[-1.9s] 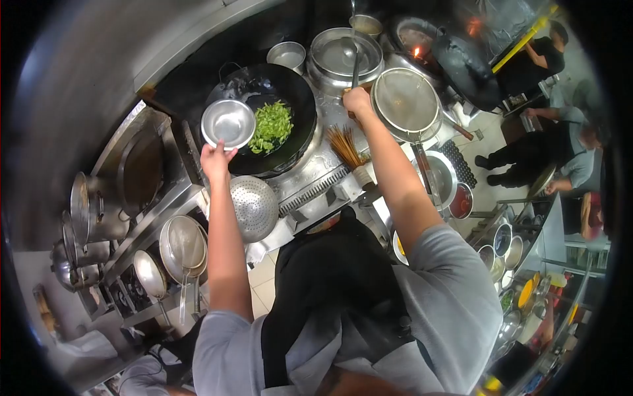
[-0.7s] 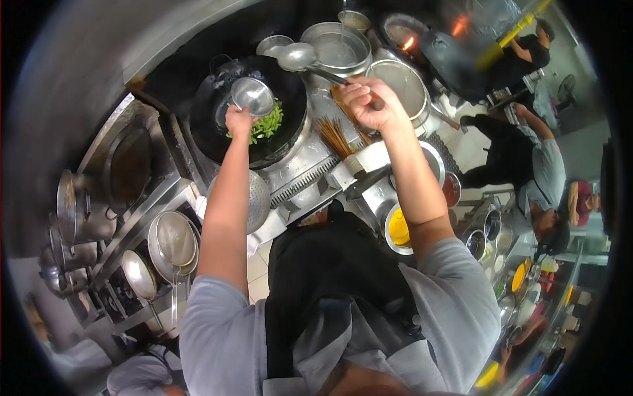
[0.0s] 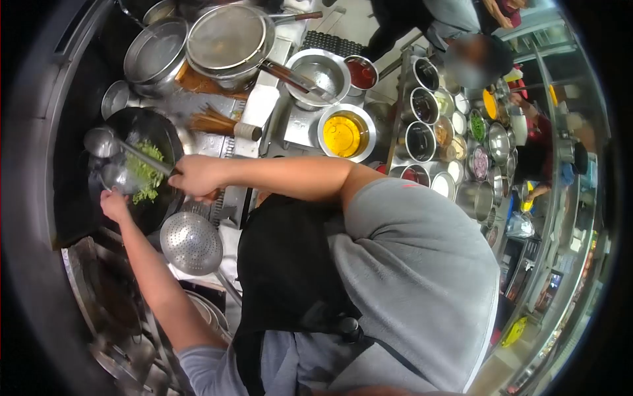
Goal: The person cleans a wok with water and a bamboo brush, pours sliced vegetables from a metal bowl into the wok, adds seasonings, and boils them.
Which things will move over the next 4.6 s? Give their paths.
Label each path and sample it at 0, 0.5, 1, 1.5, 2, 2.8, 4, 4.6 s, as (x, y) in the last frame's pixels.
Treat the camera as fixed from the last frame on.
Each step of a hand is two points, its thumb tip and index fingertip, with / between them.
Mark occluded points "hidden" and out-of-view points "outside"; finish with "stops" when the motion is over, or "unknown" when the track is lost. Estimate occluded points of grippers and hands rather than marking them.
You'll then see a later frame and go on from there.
small empty steel bowl: (121, 177) (95, 202) (118, 247) (295, 169) (435, 239) (479, 241) stops
long-handled steel ladle: (133, 153) (188, 101) (228, 104) (236, 107) stops
left hand: (112, 183)/(115, 191) (102, 210)/(107, 220) (131, 260)/(138, 266) (267, 208)/(268, 208) (375, 240)/(371, 237) (435, 311)/(436, 310) (574, 139)/(565, 130) (569, 152)/(566, 146)
right hand: (172, 179)/(187, 188) (241, 138)/(248, 131) (277, 126)/(282, 120) (317, 179)/(312, 179) (455, 264)/(452, 266) (442, 319)/(441, 318) (467, 279)/(458, 279) (467, 279)/(459, 281)

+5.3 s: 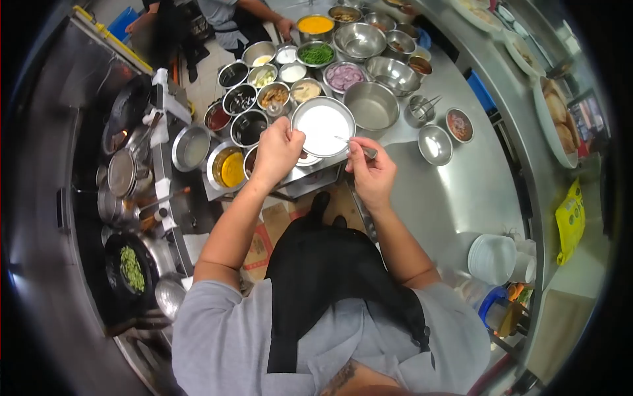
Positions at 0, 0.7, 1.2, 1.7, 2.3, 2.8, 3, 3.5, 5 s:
steel pot of white powder: (323, 127) (330, 132) (346, 117) (376, 15) outside stops
metal powder spoon: (354, 145) (370, 156) (378, 141) (391, 8) outside hidden hidden hidden hidden
metal seasoning spoon: hidden hidden hidden hidden hidden hidden (271, 40) (272, 50) (277, 56)
left hand: (298, 125)/(290, 137) (307, 132)/(302, 142) (323, 112)/(315, 121) (352, 2)/(344, 10) outside outside/(303, 0) (212, 103)/(223, 112) (272, 296)/(273, 301) (232, 256)/(236, 259)
right hand: (352, 145)/(354, 136) (378, 163)/(375, 155) (396, 143)/(393, 138) outside (431, 133)/(415, 146) (368, 146)/(361, 166) (327, 125)/(331, 136) (278, 52)/(285, 53) (295, 49)/(292, 55)

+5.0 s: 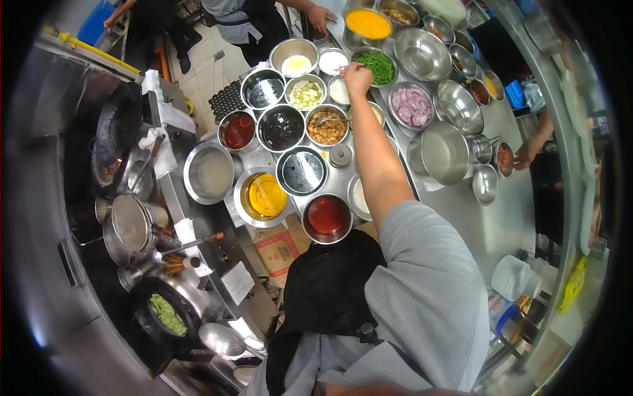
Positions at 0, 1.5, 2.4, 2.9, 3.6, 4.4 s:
metal seasoning spoon: (337, 74) (349, 63) (138, 321) (139, 348) (151, 340) (325, 61)
left hand: (285, 297)/(288, 298) (298, 59)/(328, 53) (155, 314)/(143, 293) (215, 365)/(207, 352) (211, 357)/(207, 345) (269, 310)/(279, 313)
right hand: (352, 60)/(346, 66) (364, 53)/(359, 54) (129, 295)/(131, 293) (133, 336)/(134, 334) (149, 326)/(148, 324) (328, 57)/(330, 54)

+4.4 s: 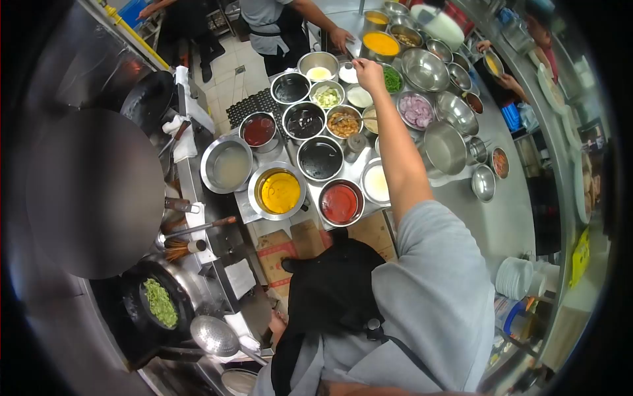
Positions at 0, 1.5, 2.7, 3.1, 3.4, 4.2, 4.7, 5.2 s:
left hand: (271, 305)/(281, 309) (169, 306)/(171, 304) (398, 313)/(388, 309) (488, 380)/(496, 365) (493, 367)/(498, 353) (294, 311)/(294, 311) (305, 310)/(306, 310) (299, 297)/(299, 299)
right hand: (353, 58)/(354, 57) (329, 267)/(341, 268) (446, 228)/(437, 250) (446, 228)/(436, 249) (446, 228)/(436, 250) (437, 227)/(432, 249) (434, 229)/(432, 248) (429, 236)/(430, 251)

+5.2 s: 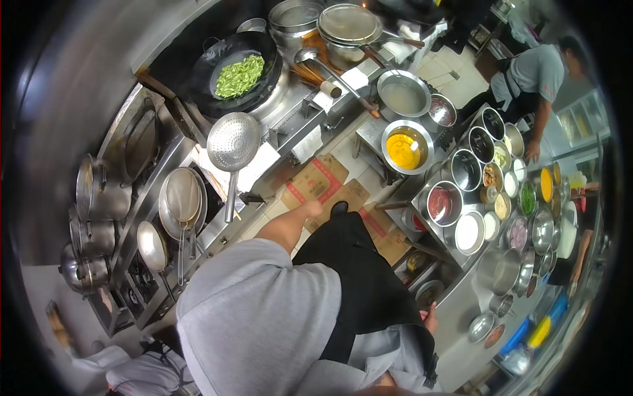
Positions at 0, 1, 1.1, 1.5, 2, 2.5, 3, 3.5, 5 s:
steel bowl of sliced red vegetables: (494, 336) (494, 336) (494, 336) (494, 336) (494, 336) (494, 336) (457, 318) (463, 305) (465, 304)
steel bowl of beaten egg: hidden (538, 359) (538, 359) (538, 359) (538, 359) (538, 359) (463, 392) (470, 369) (473, 324)
left hand: (319, 210)/(316, 212) (330, 214)/(326, 216) (330, 211)/(326, 213) (342, 208)/(336, 210) (367, 204)/(359, 204) (442, 300)/(438, 298) (464, 319)/(461, 317) (465, 304)/(461, 303) (417, 272)/(410, 272)
right hand: (437, 299)/(422, 310) (440, 306)/(424, 315) (440, 306)/(425, 315) (442, 308)/(425, 316) (415, 349)/(415, 345) (422, 374)/(418, 370) (424, 366)/(423, 365) (441, 354)/(439, 355) (444, 325)/(428, 325)

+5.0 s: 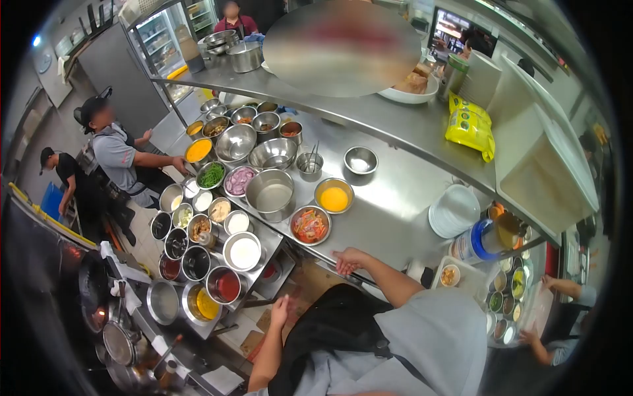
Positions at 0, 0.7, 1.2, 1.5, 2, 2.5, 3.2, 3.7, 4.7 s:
left hand: (287, 295)/(291, 299) (274, 351)/(275, 356) (265, 341)/(266, 346) (269, 363)/(272, 367) (262, 355)/(267, 361) outside (264, 383)/(259, 374) (284, 360)/(283, 351) (297, 353)/(298, 344)
right hand: (334, 243)/(339, 260) (326, 264)/(337, 275) (323, 265)/(337, 275) (323, 266)/(336, 275) (320, 270)/(335, 278) (322, 267)/(336, 273) (318, 270)/(333, 274) (319, 269)/(333, 276) (324, 267)/(335, 276)

